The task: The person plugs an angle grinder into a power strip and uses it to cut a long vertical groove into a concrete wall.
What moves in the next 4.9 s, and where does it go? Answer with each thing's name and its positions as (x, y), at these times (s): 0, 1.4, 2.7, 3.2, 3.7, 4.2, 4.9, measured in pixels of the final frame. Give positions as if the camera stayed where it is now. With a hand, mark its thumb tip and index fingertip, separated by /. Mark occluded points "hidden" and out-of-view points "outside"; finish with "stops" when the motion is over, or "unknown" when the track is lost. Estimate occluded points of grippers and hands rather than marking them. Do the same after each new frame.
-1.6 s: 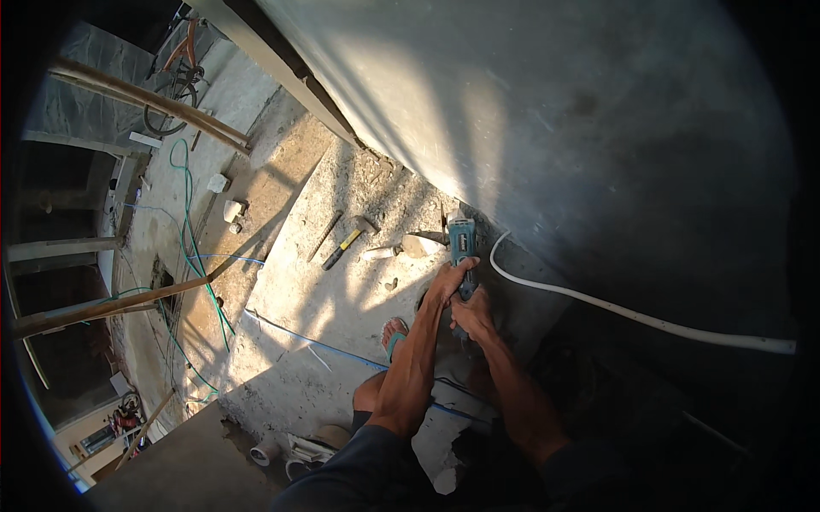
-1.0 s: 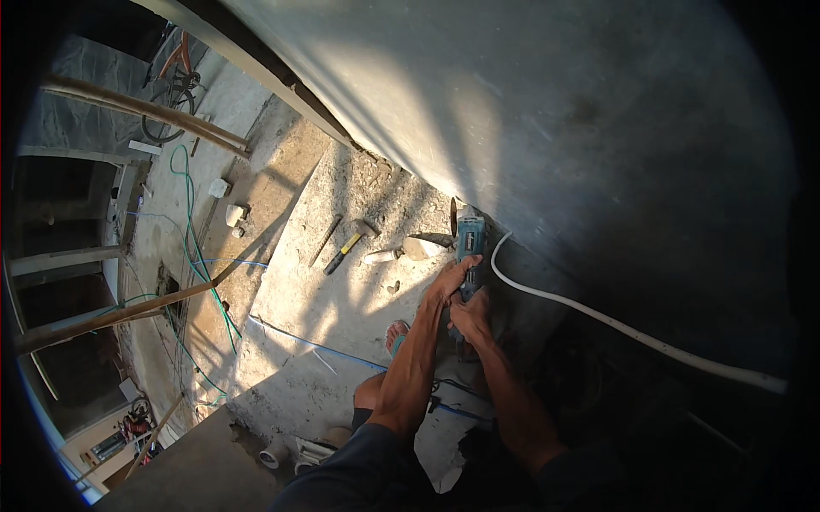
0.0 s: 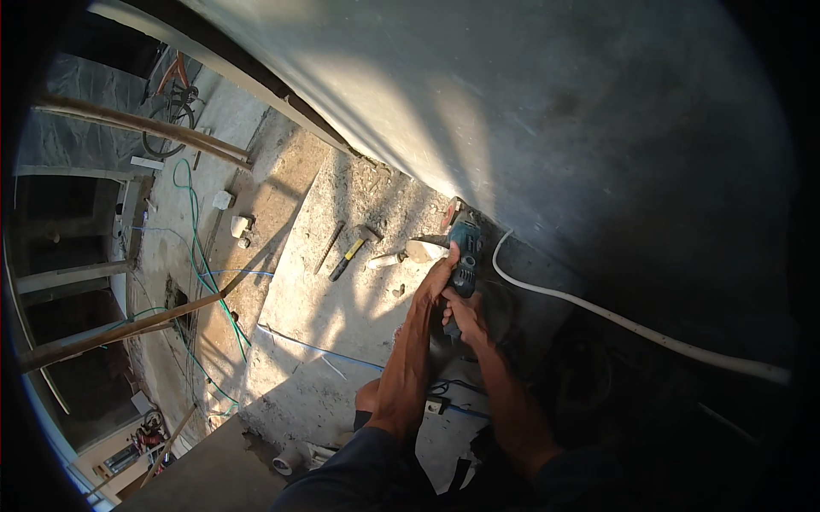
teal angle grinder: (464, 252) (446, 252) (456, 246) (452, 243) (452, 241) (450, 240) (440, 259)
left hand: (462, 246)/(469, 264) (461, 254)/(448, 255) (464, 247)/(463, 247) (460, 243)/(460, 243) (462, 242)/(463, 242) (461, 238)/(462, 238) (450, 256)/(453, 258)
right hand: (446, 288)/(451, 295) (442, 305)/(461, 299) (453, 297)/(468, 294) (450, 295)/(463, 296) (449, 297)/(466, 294) (447, 293)/(467, 289) (441, 333)/(472, 315)

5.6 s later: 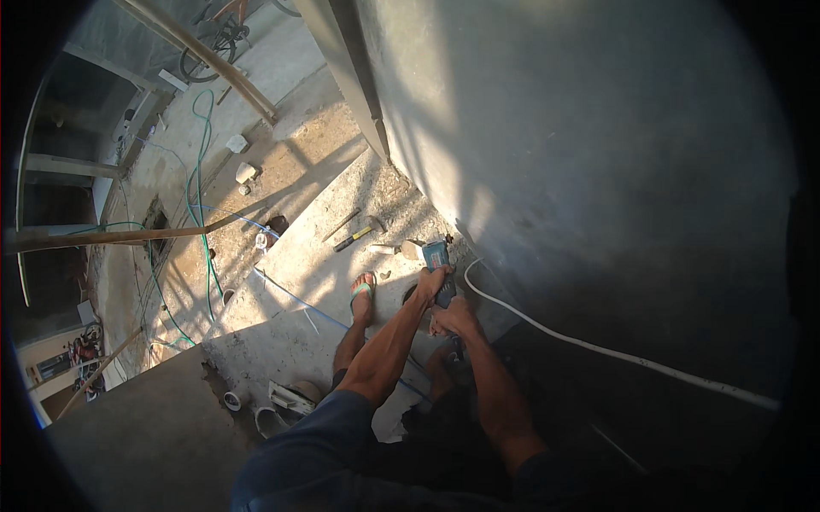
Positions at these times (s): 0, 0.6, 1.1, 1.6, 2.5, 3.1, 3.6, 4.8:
teal angle grinder: (438, 266) (437, 278) (437, 283) (445, 272) (453, 260) (448, 255) (451, 253) (450, 248)
left hand: (448, 267)/(446, 272) (437, 276)/(449, 286) (434, 292)/(446, 308) (359, 386)/(334, 359) (358, 372)/(347, 345) (358, 371)/(345, 345) (355, 369)/(342, 343) (352, 363)/(336, 340)
right hand: (433, 306)/(442, 319) (442, 299)/(425, 307) (437, 304)/(433, 309) (433, 290)/(434, 296) (441, 273)/(440, 278) (432, 265)/(431, 268) (433, 261)/(432, 265) (432, 258)/(431, 259)

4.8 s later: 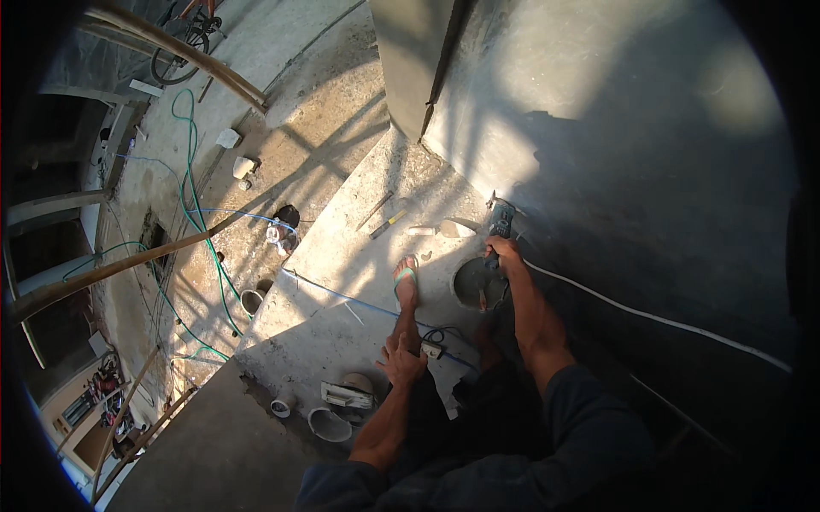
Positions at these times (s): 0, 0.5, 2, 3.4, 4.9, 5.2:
teal angle grinder: (501, 227) (502, 224) (506, 214) (509, 206) (521, 193) (521, 189)
left hand: (423, 354)/(401, 333) (413, 349)/(384, 335) (345, 399)/(336, 399) (313, 362)/(305, 363) (310, 321)/(306, 324) (310, 313)/(303, 315)
right hand: (484, 238)/(484, 239) (485, 236)/(485, 238) (488, 230)/(490, 232) (488, 223)/(489, 227) (495, 214)/(494, 219) (494, 211)/(495, 219)

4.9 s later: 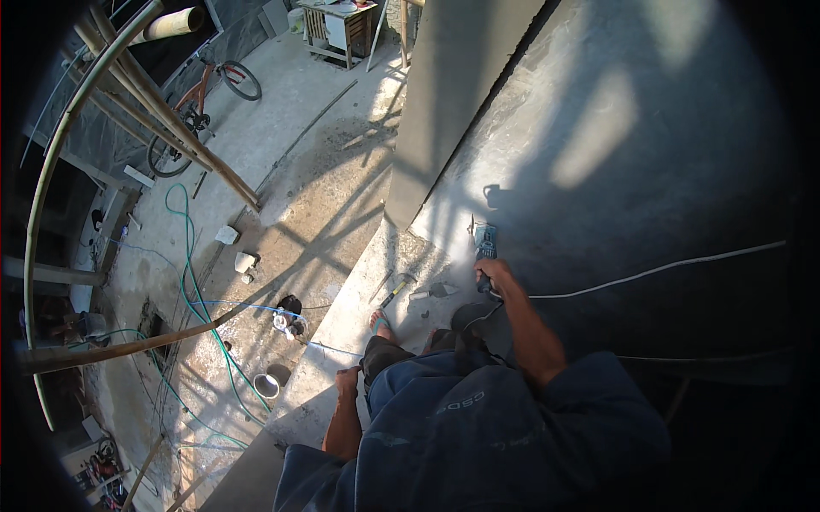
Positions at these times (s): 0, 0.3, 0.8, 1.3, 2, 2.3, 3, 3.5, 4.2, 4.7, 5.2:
teal angle grinder: (486, 248) (485, 246) (487, 244) (486, 240) (486, 228) (487, 226) (489, 220) (492, 213) (491, 201) (492, 197) (496, 190)
left hand: (358, 365)/(352, 371) (357, 360)/(348, 365) (439, 275)/(434, 289) (490, 244)/(487, 259) (494, 241)/(487, 257) (496, 236)/(487, 255) (494, 225)/(488, 248) (504, 218)/(500, 240) (502, 207)/(500, 231) (505, 209)/(502, 233) (510, 202)/(508, 229)
right hand: (473, 264)/(473, 267) (473, 262)/(474, 266) (472, 259)/(474, 265) (478, 260)/(478, 267) (480, 253)/(479, 264) (481, 248)/(480, 260) (480, 248)/(479, 256) (485, 246)/(484, 253) (483, 235)/(482, 245) (483, 236)/(483, 244) (487, 230)/(486, 236)

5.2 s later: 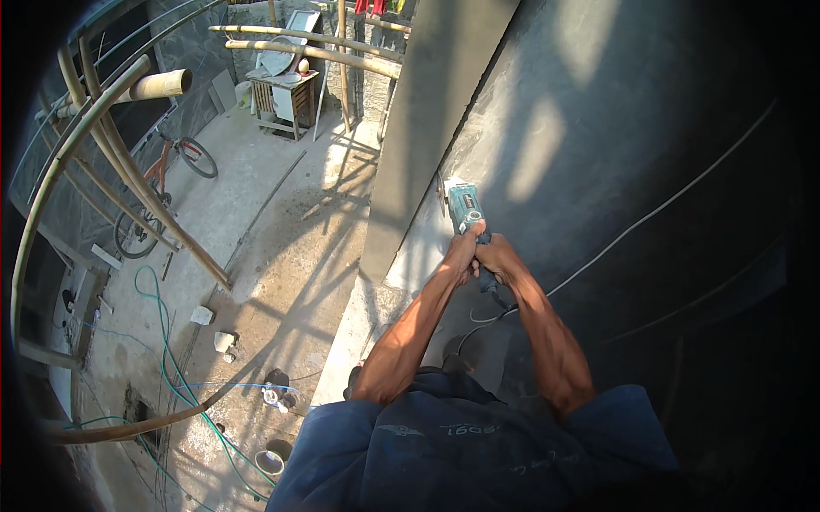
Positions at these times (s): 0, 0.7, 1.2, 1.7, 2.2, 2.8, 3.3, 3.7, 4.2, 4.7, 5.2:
teal angle grinder: (468, 214) (470, 213) (486, 267) (518, 327) (516, 335) (492, 334) (471, 323) (452, 311) (432, 286) (439, 261) (445, 227)
left hand: (481, 221)/(483, 243) (483, 220)/(487, 244) (500, 279)/(497, 302) (523, 349)/(518, 359) (522, 356)/(514, 366) (485, 335)/(490, 347) (470, 330)/(473, 334) (446, 323)/(452, 327) (427, 304)/(431, 288) (432, 285)/(436, 263) (442, 245)/(441, 229)
right hand: (467, 247)/(468, 253) (471, 248)/(472, 254) (485, 302)/(486, 305) (504, 363)/(505, 366) (504, 369)/(502, 366) (484, 362)/(480, 365) (458, 355)/(457, 356) (426, 349)/(430, 348) (406, 306)/(415, 303) (413, 283)/(425, 279) (430, 247)/(436, 245)

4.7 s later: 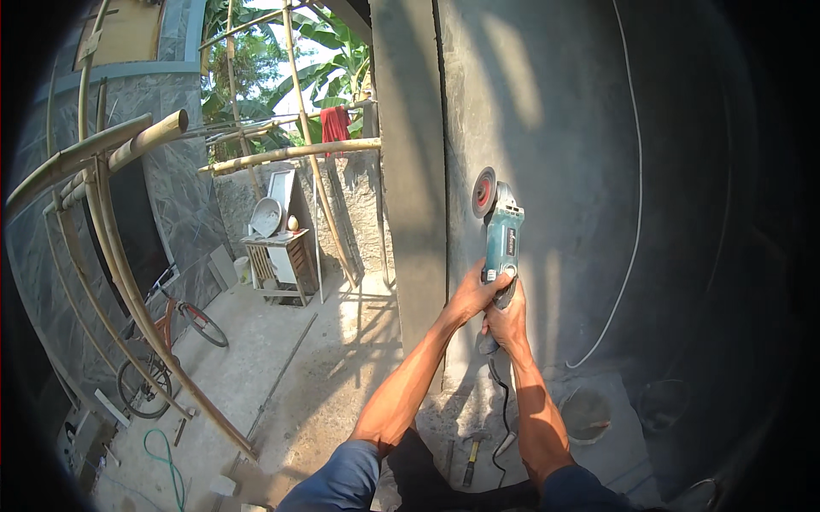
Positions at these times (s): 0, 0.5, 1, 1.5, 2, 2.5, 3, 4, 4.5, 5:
teal angle grinder: (502, 243) (485, 192) (479, 179) (476, 175) (474, 172) (477, 171) (476, 171) (478, 192) (477, 203) (476, 212)
left hand: (510, 277)/(499, 263) (494, 217)/(483, 213) (488, 202)/(479, 198) (485, 197)/(480, 195) (484, 194)/(481, 196) (480, 192)/(474, 192) (484, 192)/(478, 191) (485, 213)/(481, 210) (483, 225)/(480, 222) (481, 234)/(480, 231)
right hand: (484, 295)/(497, 284) (481, 225)/(487, 227) (479, 213)/(482, 213) (479, 209)/(482, 211) (477, 210)/(481, 209) (473, 210)/(479, 206) (472, 214)/(480, 205) (475, 228)/(487, 222) (473, 237)/(487, 236) (469, 248)/(485, 245)

